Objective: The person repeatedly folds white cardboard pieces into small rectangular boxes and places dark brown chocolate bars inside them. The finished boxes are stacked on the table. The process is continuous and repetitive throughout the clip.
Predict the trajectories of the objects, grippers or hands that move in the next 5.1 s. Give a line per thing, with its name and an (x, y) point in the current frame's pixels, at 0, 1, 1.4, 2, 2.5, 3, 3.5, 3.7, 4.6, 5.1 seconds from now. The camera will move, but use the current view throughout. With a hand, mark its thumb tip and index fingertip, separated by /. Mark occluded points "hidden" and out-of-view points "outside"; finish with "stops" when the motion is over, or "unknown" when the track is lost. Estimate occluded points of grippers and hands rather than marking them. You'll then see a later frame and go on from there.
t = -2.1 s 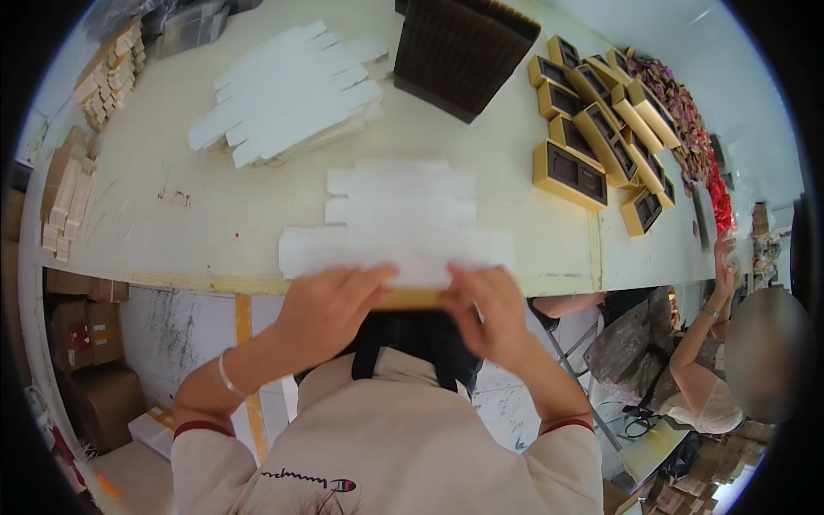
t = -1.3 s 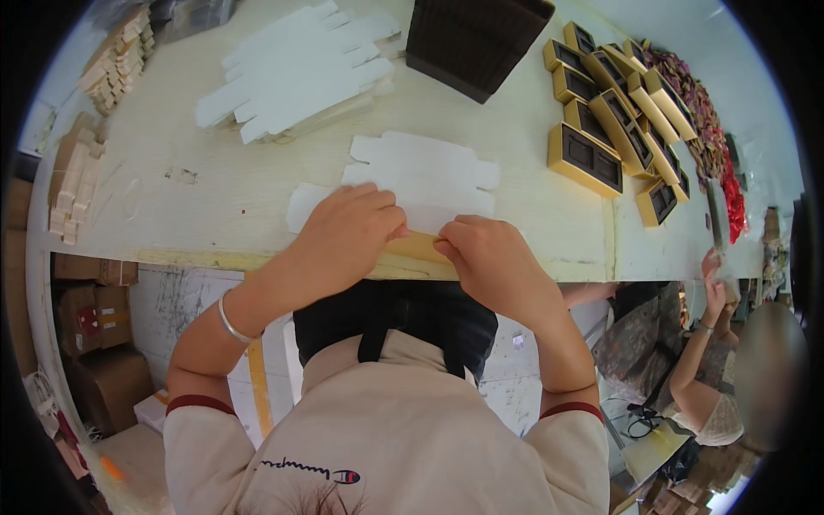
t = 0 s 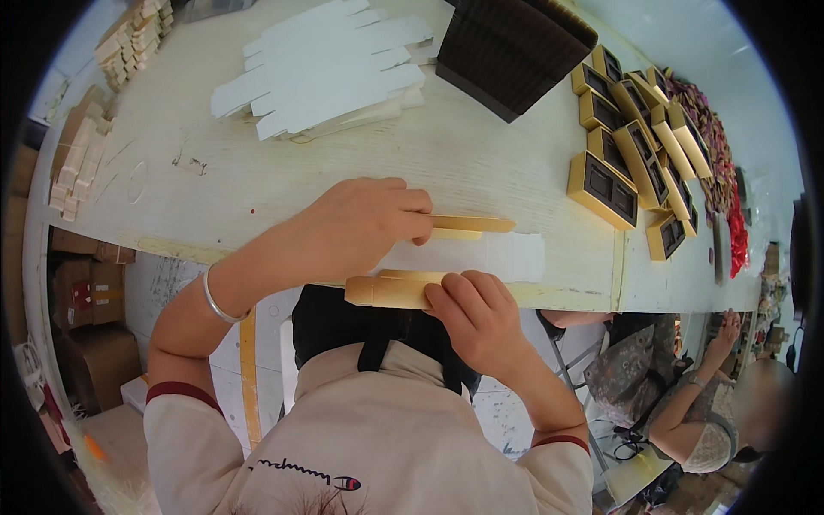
white and gold cardboard box: (431, 255) (438, 252) (438, 256) (439, 232) (446, 227) (453, 233) (449, 230) (447, 227) (445, 217) (452, 228)
left hand: (392, 231)/(411, 237) (407, 347)/(422, 287) (371, 307)/(399, 293) (416, 302)/(428, 262) (429, 312)/(434, 273) (433, 314)/(442, 287) (444, 301)/(448, 291) (442, 299)/(446, 294) (435, 286)/(445, 265) (429, 296)/(434, 288)
right hand: (435, 305)/(436, 290) (480, 266)/(473, 248) (461, 309)/(456, 297) (411, 322)/(440, 275) (407, 325)/(432, 258) (460, 310)/(465, 288) (470, 302)/(470, 292) (476, 304)/(465, 287) (462, 286)/(467, 261) (453, 298)/(462, 291)

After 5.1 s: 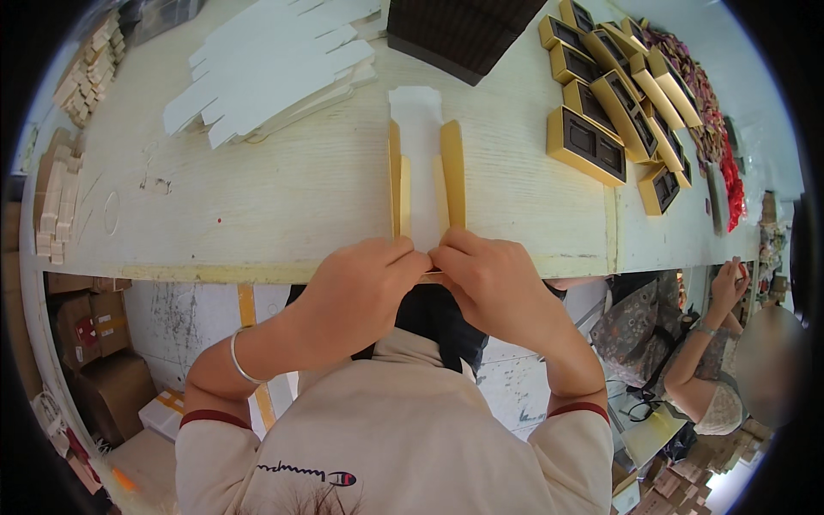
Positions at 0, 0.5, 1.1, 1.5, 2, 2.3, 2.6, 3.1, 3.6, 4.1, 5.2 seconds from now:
white and gold cardboard box: (425, 206) (427, 208) (412, 215) (408, 194) (405, 192) (397, 197) (395, 197) (398, 195) (391, 192) (394, 195) (406, 229)
left hand: (410, 281)/(414, 272) (366, 255)/(386, 222) (384, 289)/(389, 242) (403, 271)/(409, 263) (400, 261)/(404, 246) (395, 266)/(391, 263) (390, 276)/(399, 246) (384, 250)/(393, 220) (393, 261)/(384, 244) (374, 270)/(369, 265) (364, 275)/(349, 267)
right hand: (436, 280)/(444, 271) (482, 243)/(476, 219) (465, 292)/(448, 262) (424, 262)/(445, 257) (429, 270)/(419, 262) (445, 292)/(424, 272) (423, 292)/(411, 278) (412, 252)/(420, 237) (417, 265)/(398, 242) (418, 269)/(409, 257) (473, 255)/(463, 240)

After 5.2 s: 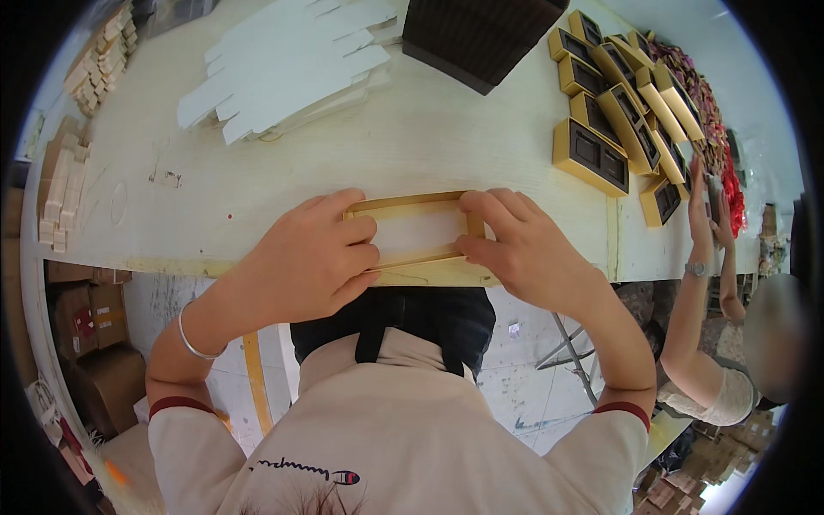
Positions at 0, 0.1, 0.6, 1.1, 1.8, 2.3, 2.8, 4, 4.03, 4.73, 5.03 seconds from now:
white and gold cardboard box: (415, 232) (413, 232) (410, 223) (419, 218) (409, 200) (439, 214) (490, 196) (469, 177) (467, 176) (692, 83) (706, 79)
dark brown plastic tray insert: hidden hidden outside outside outside (446, 222) (480, 205) (454, 196) (453, 195) hidden hidden
white and gold cardboard box: (283, 70) (283, 70) (283, 70) (283, 70) (283, 70) (283, 70) (283, 70) (283, 70) (283, 70) (285, 61) (337, 147)
left hand: (372, 276)/(358, 267) (369, 271)/(356, 266) (360, 252)/(350, 243) (375, 259)/(381, 204) (380, 235)/(383, 166) (396, 257)/(402, 164) (435, 243)/(442, 166) (413, 242)/(442, 180) (411, 243)/(443, 183) (282, 119)/(283, 94) (288, 239)/(297, 223)
right hand: (478, 259)/(470, 244) (476, 263)/(470, 251) (453, 275)/(458, 261) (534, 11)/(544, 6) outside (508, 147)/(498, 173) (502, 172)/(522, 188) (483, 249)/(484, 200) (482, 249)/(482, 201) (640, 146)/(659, 104) (495, 277)/(512, 244)

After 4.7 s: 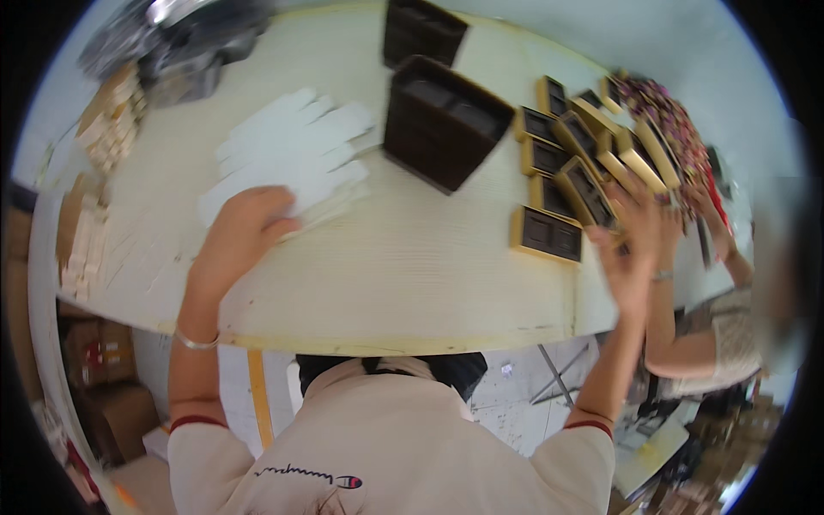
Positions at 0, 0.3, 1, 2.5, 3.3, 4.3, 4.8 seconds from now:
white and gold cardboard box: (640, 161) (656, 153) hidden hidden hidden hidden hidden
white and gold cardboard box: (286, 161) (336, 253) (396, 299) (411, 285) (401, 282) (425, 276) (467, 290)
left hand: (288, 221)/(287, 198) (302, 327)/(308, 317) (387, 356)/(397, 331) (397, 255)/(421, 242) (378, 307)/(382, 286) (398, 343)/(405, 288) (398, 314)/(420, 304)
right hand: (587, 227)/(606, 187) (454, 350)/(458, 332) (418, 359)/(421, 331) (414, 326)/(405, 302) (410, 306)/(417, 297) (419, 332)/(416, 324) (454, 349)/(462, 340)

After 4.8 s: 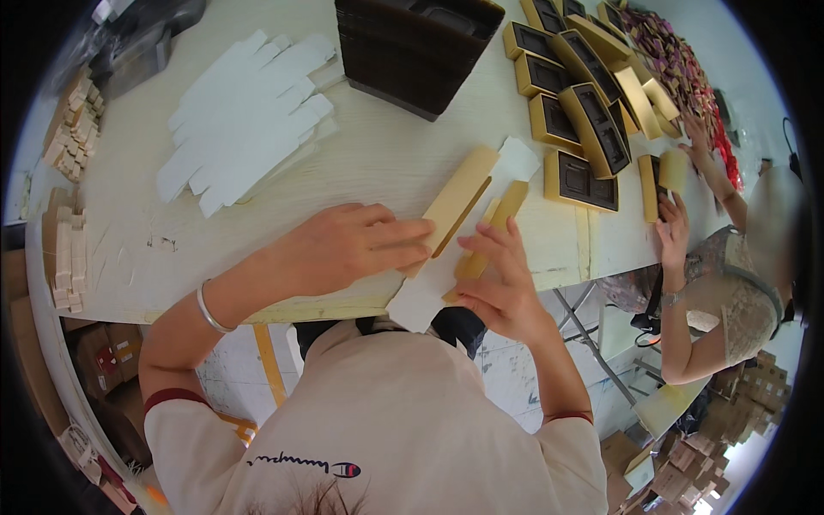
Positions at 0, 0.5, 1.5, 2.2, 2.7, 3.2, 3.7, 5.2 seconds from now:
white and gold cardboard box: (463, 232) (403, 238) (422, 226) (434, 224) (434, 221) (434, 224) (436, 219) (404, 221)
left hand: (386, 266)/(410, 252) (381, 301)/(379, 289) (418, 294)/(414, 290) (424, 289)/(421, 287) (427, 289)/(421, 287) (436, 290)/(442, 258) (425, 281)/(432, 269) (390, 283)/(397, 264)
right hand: (454, 301)/(463, 290) (428, 302)/(431, 296) (451, 291)/(456, 290) (458, 273)/(454, 244) (456, 325)/(447, 306) (447, 282)/(459, 264) (453, 286)/(447, 265) (420, 308)/(412, 284)

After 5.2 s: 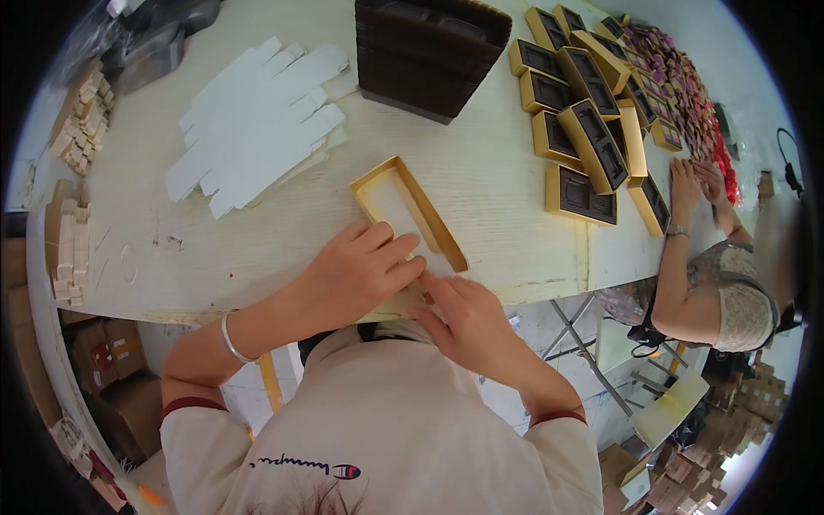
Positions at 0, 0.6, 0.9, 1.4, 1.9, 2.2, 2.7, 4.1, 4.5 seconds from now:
white and gold cardboard box: (409, 229) (419, 221) (418, 222) (421, 223) (419, 220) (421, 214) (425, 215) (398, 221) (399, 241)
dark brown plastic tray insert: (435, 18) (435, 18) (435, 18) (435, 18) (435, 18) (435, 18) (435, 18) (421, 246) (399, 232)
left hand: (393, 289)/(402, 271) (417, 286)/(406, 273) (415, 282)/(414, 275) (413, 287)/(418, 263) (410, 274)/(417, 243) (408, 276)/(413, 256) (396, 277)/(401, 264) (385, 297)/(400, 219) (376, 268)/(387, 203)
right hand: (423, 314)/(416, 290) (431, 277)/(435, 274) (442, 290)/(426, 264) (440, 287)/(442, 279) (429, 279)/(434, 249) (435, 278)/(429, 251) (449, 285)/(433, 277) (466, 198)/(462, 224) (444, 261)/(452, 205)

